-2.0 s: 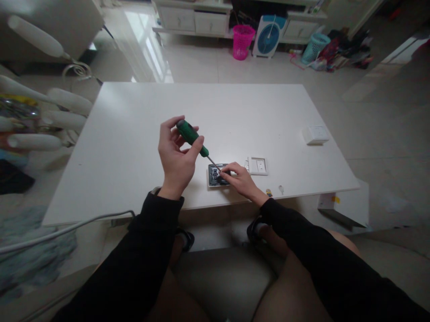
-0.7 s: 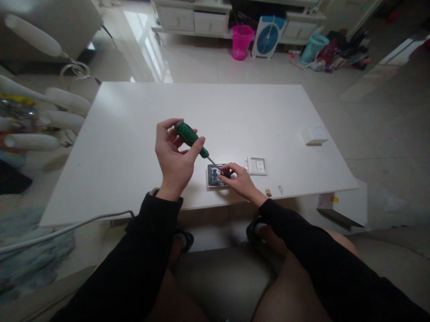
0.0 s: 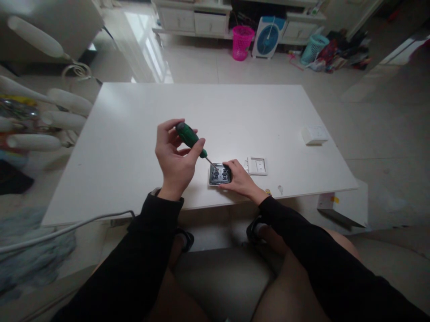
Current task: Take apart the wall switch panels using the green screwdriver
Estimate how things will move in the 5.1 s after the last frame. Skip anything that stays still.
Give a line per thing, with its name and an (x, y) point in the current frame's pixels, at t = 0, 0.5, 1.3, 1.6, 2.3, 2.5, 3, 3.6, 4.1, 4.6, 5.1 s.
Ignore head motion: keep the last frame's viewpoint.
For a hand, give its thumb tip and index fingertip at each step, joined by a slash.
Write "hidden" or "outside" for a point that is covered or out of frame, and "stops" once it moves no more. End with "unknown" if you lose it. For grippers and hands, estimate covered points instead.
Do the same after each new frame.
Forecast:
green screwdriver: (196, 144) (191, 142) (194, 144) (195, 145) (198, 146) (198, 146) (201, 148) (204, 149) (207, 150) (208, 150) (211, 152)
left hand: (206, 141)/(184, 123) (200, 137)/(175, 119) (203, 140)/(178, 121) (204, 141)/(180, 121) (206, 142)/(184, 123) (206, 143)/(186, 123) (209, 145)/(192, 123) (213, 147)/(197, 126) (215, 149)/(201, 129) (216, 151)/(204, 131) (219, 155)/(209, 135)

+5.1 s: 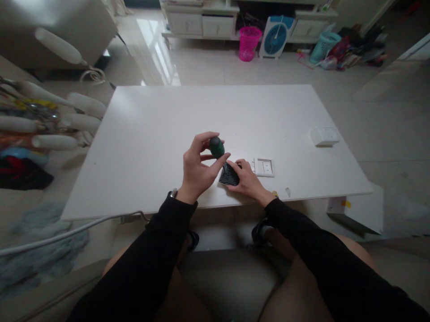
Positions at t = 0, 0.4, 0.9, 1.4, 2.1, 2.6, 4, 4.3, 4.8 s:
left hand: (227, 156)/(217, 136) (229, 159)/(224, 140) (224, 162)/(231, 141) (231, 151)/(223, 148) (225, 147)/(221, 151) (224, 140)/(226, 145) (232, 143)/(224, 154) (225, 138)/(223, 144) (229, 140)/(221, 150)

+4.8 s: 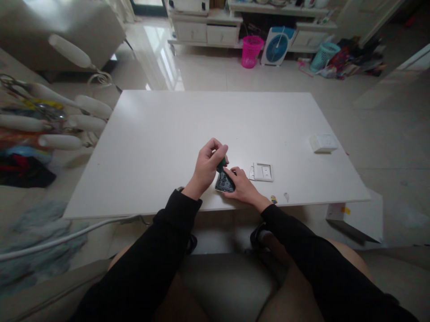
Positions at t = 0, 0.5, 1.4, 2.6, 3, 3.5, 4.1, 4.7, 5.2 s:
left hand: (228, 145)/(221, 154) (232, 150)/(218, 151) (229, 148)/(220, 154) (225, 146)/(218, 152) (221, 140)/(220, 148) (229, 147)/(220, 154) (229, 148)/(221, 149) (213, 137)/(220, 145) (230, 148)/(220, 153)

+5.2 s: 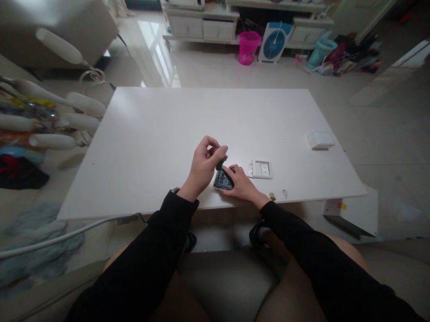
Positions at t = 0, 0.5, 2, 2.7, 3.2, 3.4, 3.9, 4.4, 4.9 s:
left hand: (228, 145)/(218, 150) (229, 143)/(224, 153) (214, 134)/(224, 160) (225, 141)/(221, 157) (215, 131)/(224, 157) (220, 132)/(226, 161) (224, 144)/(222, 161) (215, 137)/(218, 154) (214, 136)/(221, 156)

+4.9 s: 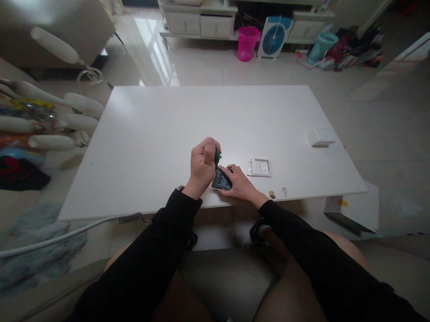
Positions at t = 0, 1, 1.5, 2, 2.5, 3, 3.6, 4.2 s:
green screwdriver: (217, 158) (217, 161) (216, 160) (216, 162) (203, 160) (196, 155) (194, 168) (196, 167)
left hand: (212, 135)/(220, 155) (213, 132)/(223, 161) (213, 132)/(222, 157) (221, 136)/(222, 163) (194, 124)/(206, 155) (204, 154)/(194, 144) (199, 168)/(195, 167) (202, 169)/(197, 162)
right hand: (219, 191)/(217, 166) (219, 191)/(217, 168) (219, 191)/(217, 167) (218, 192)/(217, 170) (219, 193)/(216, 167) (224, 191)/(220, 167) (252, 170)/(255, 157) (256, 178)/(251, 163)

